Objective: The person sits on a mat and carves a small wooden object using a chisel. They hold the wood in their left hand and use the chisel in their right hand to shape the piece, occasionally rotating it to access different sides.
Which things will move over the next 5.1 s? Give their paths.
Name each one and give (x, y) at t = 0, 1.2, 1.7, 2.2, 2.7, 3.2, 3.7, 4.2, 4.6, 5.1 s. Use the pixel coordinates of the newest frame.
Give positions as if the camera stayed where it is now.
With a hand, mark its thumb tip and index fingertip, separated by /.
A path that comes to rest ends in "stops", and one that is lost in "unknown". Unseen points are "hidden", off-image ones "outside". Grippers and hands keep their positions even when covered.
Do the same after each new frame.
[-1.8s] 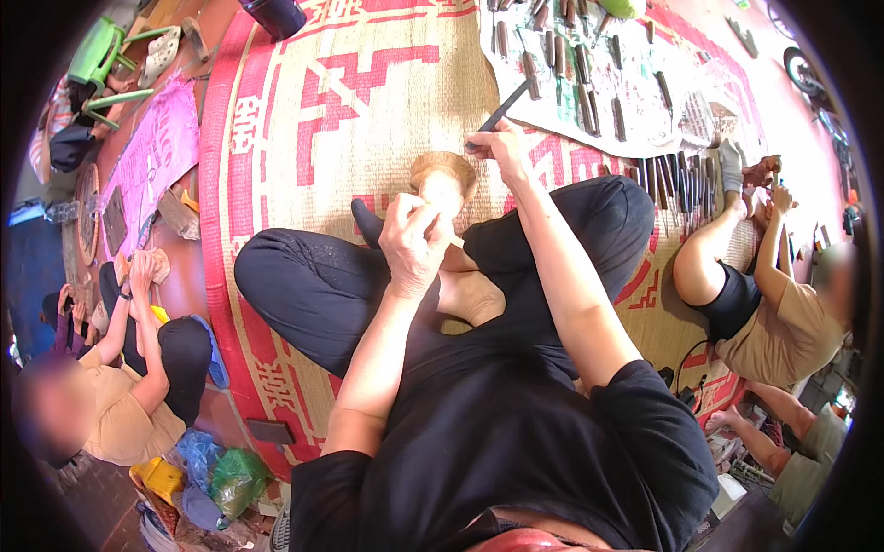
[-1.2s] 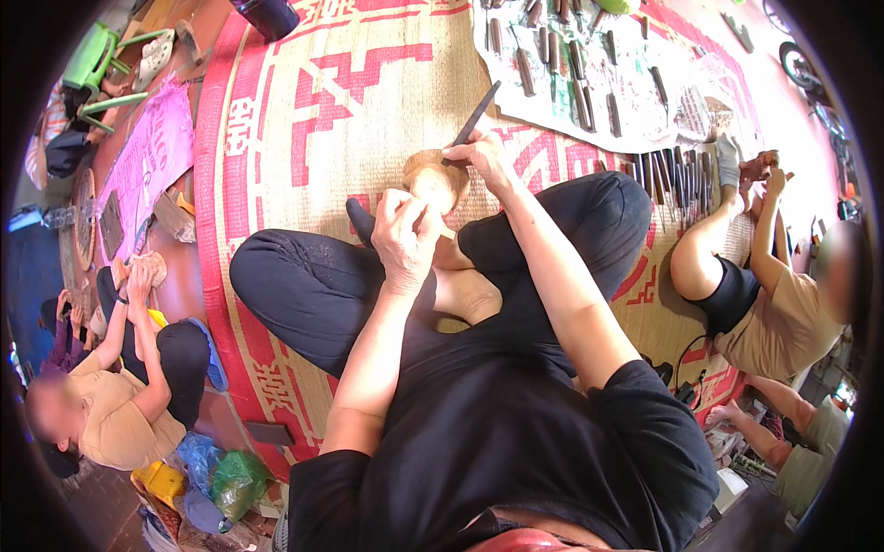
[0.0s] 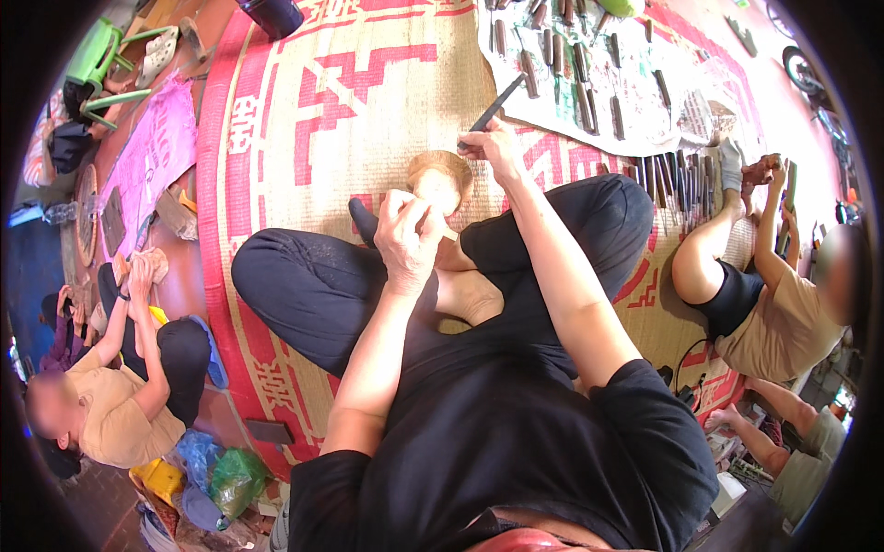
flat dark metal chisel: (495, 108) (498, 113) (494, 116) (473, 115) (472, 113) (497, 113) (502, 115) (505, 115) (495, 119) (474, 127)
left hand: (440, 206)/(429, 211) (439, 205)/(429, 208) (440, 205)/(429, 208) (441, 204)/(429, 208) (436, 208)/(432, 205) (439, 204)/(429, 208) (461, 210)/(446, 201) (435, 197)/(416, 205) (412, 191)/(403, 206) (422, 186)/(421, 203)
right hand: (464, 134)/(467, 133) (470, 133)/(473, 134) (460, 141)/(465, 139) (447, 150)/(450, 146) (451, 144)/(452, 141) (465, 136)/(468, 131) (473, 133)/(477, 131) (471, 131)/(475, 132) (465, 143)/(467, 143) (453, 157)/(456, 157)

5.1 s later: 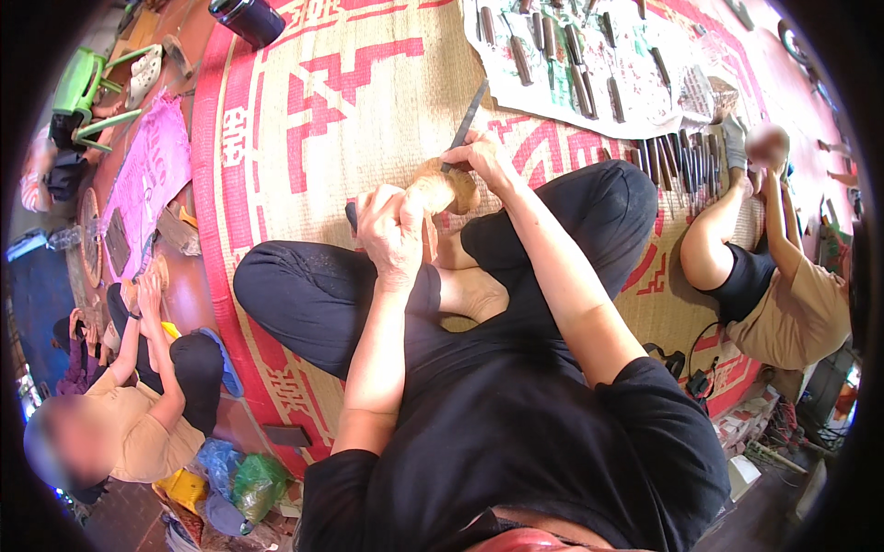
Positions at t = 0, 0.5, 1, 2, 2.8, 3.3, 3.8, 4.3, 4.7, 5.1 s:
carved wooden figurine: (430, 195) (428, 197) (423, 194) (413, 190) (414, 190) (414, 189) (411, 187) stops
flat dark metal chisel: (467, 121) (475, 112) (489, 107) (482, 112) (491, 111) (486, 114) (490, 111) (496, 113) (496, 112) (488, 115)
left hand: (415, 190)/(416, 207) (412, 194)/(414, 210) (393, 191)/(400, 206) (362, 188)/(384, 204) (362, 189)/(381, 204) (367, 188)/(384, 205) (355, 189)/(372, 202) (342, 188)/(368, 200) stops
right hand: (448, 154)/(451, 154) (452, 146)/(457, 146) (460, 133)/(460, 132) (450, 141)/(452, 139) (457, 133)/(459, 132) (456, 137)/(457, 136) (457, 133)/(459, 132) (461, 131)/(463, 130) (458, 134)/(459, 131) (455, 135)/(456, 133)

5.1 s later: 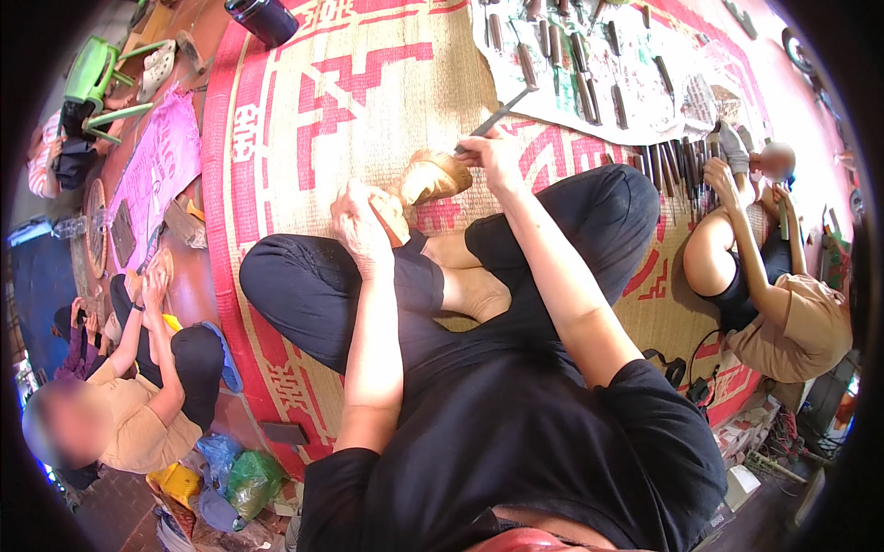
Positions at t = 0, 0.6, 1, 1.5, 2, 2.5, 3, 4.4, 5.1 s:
flat dark metal chisel: (495, 119) (506, 117) (508, 117) (504, 119) (473, 118) (481, 129) (494, 125) stops
right hand: (462, 138)/(463, 136) (470, 138)/(471, 136) (469, 138)/(468, 135) (468, 138)/(469, 137) (446, 152)/(447, 149) (451, 160)/(453, 149) (462, 145)/(463, 145) stops

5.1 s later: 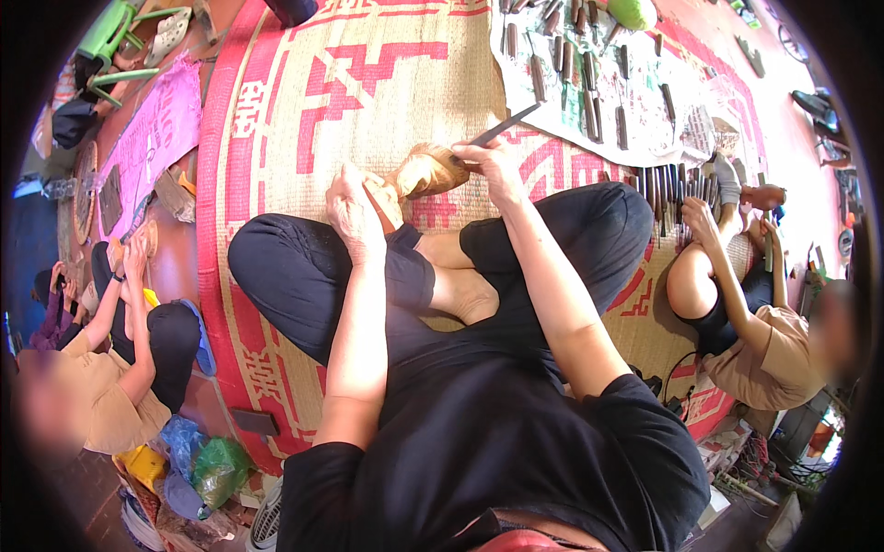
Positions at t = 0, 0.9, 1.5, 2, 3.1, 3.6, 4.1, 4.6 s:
carved wooden figurine: (413, 177) (415, 174) (413, 176) (418, 179) (246, 322) (131, 434) (152, 537) (131, 533)
flat dark metal chisel: (499, 130) (513, 139) (529, 139) (524, 139) (568, 283) (583, 331) (622, 333) (603, 308)
left hand: (346, 167)/(368, 183) (358, 162)/(377, 185) (362, 162)/(380, 179) (389, 155)/(386, 172) (189, 349)/(220, 341) (147, 500)/(135, 474) unknown
right hand: (467, 146)/(469, 144) (474, 154)/(475, 149) (491, 146)/(496, 146) (492, 145)/(497, 144) (544, 288)/(543, 284) (517, 348)/(516, 338) (575, 338)/(568, 330) (541, 325)/(545, 317)

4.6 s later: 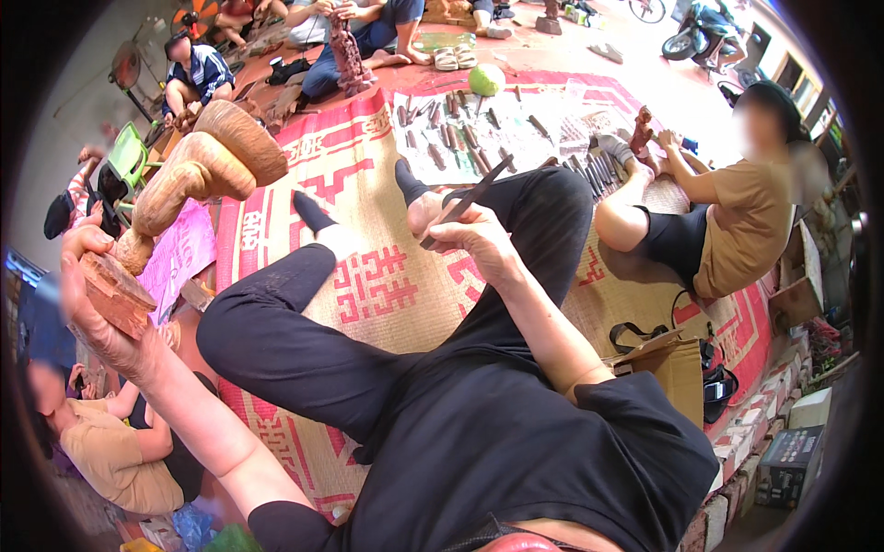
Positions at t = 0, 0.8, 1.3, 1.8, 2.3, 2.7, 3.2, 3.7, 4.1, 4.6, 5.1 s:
carved wooden figurine: (170, 197) (319, 208) (346, 239) (340, 247) (343, 246) (355, 250) (369, 252) stops
flat dark metal chisel: (468, 200) (427, 170) (445, 190) (430, 216) (423, 222) (429, 218) (437, 211) (424, 211) stops
left hand: (69, 270)/(98, 243) (267, 198)/(273, 209) (317, 235)/(315, 253) (304, 236)/(314, 248) (316, 244)/(320, 258) (330, 258)/(336, 272) (340, 258)/(349, 272) (349, 254)/(353, 272) stops
right hand: (436, 229)/(440, 228) (394, 195)/(399, 203) (421, 205)/(425, 205) (412, 235)/(413, 233) (406, 244)/(409, 242) (411, 237)/(414, 235) (417, 228)/(421, 229) (404, 235)/(407, 232) (410, 228)/(413, 227) stops

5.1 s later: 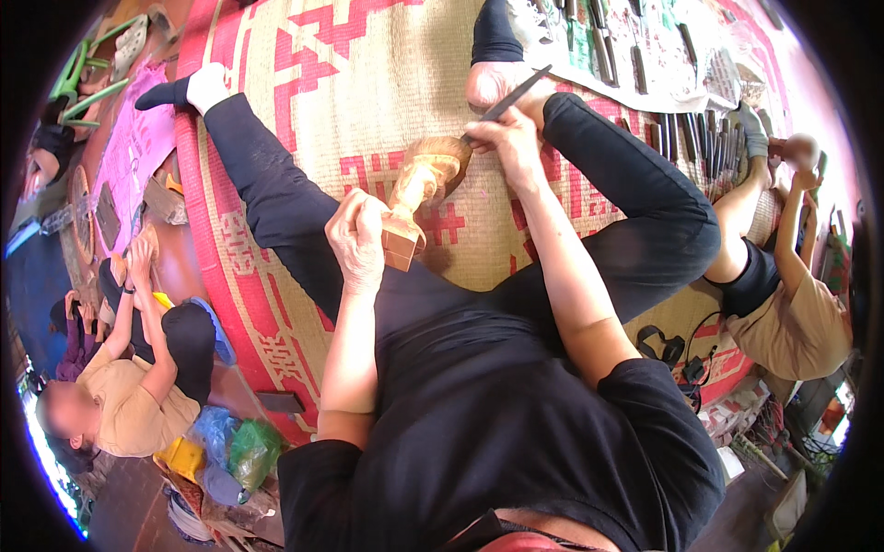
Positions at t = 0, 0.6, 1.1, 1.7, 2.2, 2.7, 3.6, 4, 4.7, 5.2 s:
flat dark metal chisel: (507, 103) (518, 96) (515, 98) (498, 102) (522, 95) (525, 96) (510, 99) (521, 96) (493, 100) (505, 98)
right hand: (476, 124)/(480, 120) (479, 124)/(480, 119) (477, 125)/(478, 119) (468, 125)/(470, 120) (481, 116)/(484, 113) (484, 117)/(487, 114) (472, 121)/(475, 115) (479, 113)/(484, 111) (461, 126)/(462, 120) (470, 120)/(472, 116)

